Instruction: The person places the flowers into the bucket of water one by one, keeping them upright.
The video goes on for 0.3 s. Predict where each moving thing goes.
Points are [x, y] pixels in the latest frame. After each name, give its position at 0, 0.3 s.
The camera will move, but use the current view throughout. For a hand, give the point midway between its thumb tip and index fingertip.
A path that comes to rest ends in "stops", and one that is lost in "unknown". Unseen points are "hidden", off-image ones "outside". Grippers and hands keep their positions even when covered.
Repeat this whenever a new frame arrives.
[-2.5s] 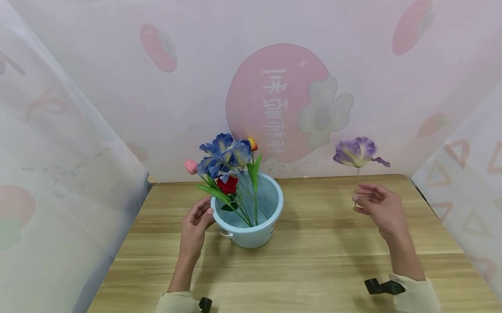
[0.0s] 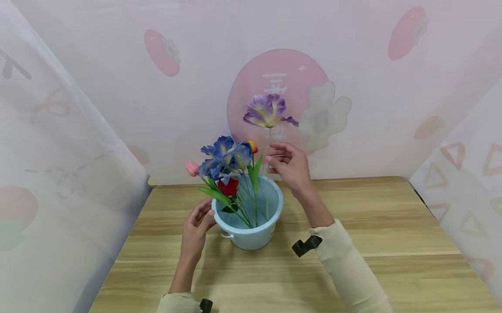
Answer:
purple artificial flower: [270, 123] [260, 129]

